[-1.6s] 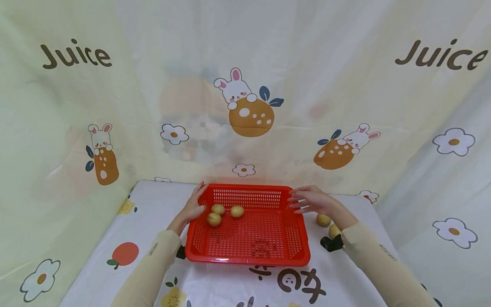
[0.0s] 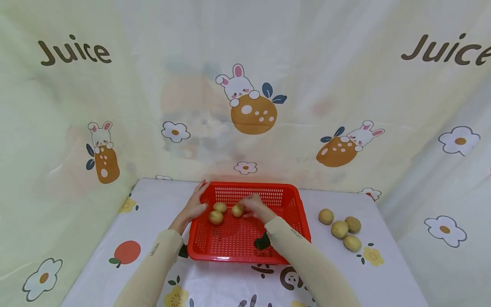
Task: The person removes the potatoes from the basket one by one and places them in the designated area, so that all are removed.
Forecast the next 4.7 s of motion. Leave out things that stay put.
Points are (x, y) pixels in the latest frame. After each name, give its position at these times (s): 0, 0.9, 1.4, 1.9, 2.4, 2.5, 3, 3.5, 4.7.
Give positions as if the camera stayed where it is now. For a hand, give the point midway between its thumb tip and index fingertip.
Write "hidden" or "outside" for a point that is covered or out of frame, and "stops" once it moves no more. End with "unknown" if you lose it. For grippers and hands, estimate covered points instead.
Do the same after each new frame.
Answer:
yellow potato: (238, 211) (233, 214) (234, 214) (238, 208) (260, 204) (267, 203) (299, 209) (325, 231) (331, 256)
right hand: (247, 201) (245, 205) (244, 206) (249, 199) (270, 194) (276, 194) (309, 199) (333, 221) (339, 245)

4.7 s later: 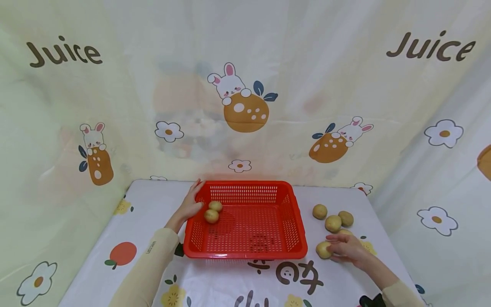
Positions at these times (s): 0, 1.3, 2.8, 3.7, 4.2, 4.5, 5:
oval yellow potato: (216, 206) (216, 206) (214, 206) (214, 207) (213, 208) (217, 206) (234, 199)
right hand: (332, 239) (292, 191) (225, 201) (224, 203) (224, 203) (228, 201) (245, 194)

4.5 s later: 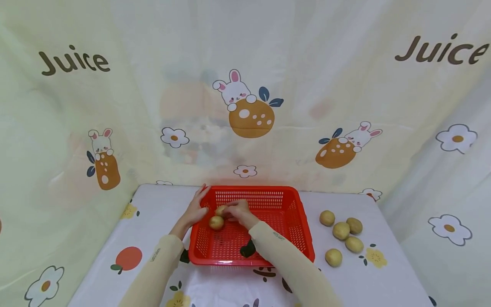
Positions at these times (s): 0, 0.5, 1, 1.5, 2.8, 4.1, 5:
oval yellow potato: (222, 211) (239, 204) (267, 199) (310, 210) (350, 246) (351, 260) (351, 260)
right hand: (233, 206) (250, 200) (280, 195) (322, 205) (359, 244) (365, 234) (286, 197)

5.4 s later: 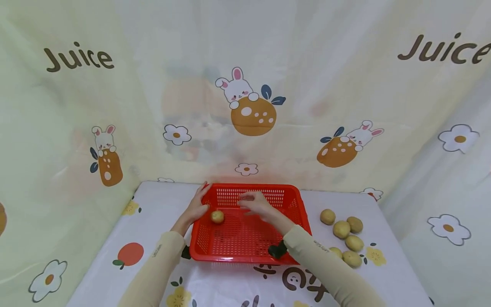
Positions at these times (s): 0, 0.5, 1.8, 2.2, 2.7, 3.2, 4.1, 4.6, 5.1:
round brownish potato: (217, 217) (217, 217) (222, 211) (228, 211) (251, 211) (280, 214) (337, 236) (344, 253) (343, 265)
right hand: (247, 198) (229, 203) (231, 206) (238, 203) (259, 204) (286, 209) (343, 230) (349, 244) (347, 255)

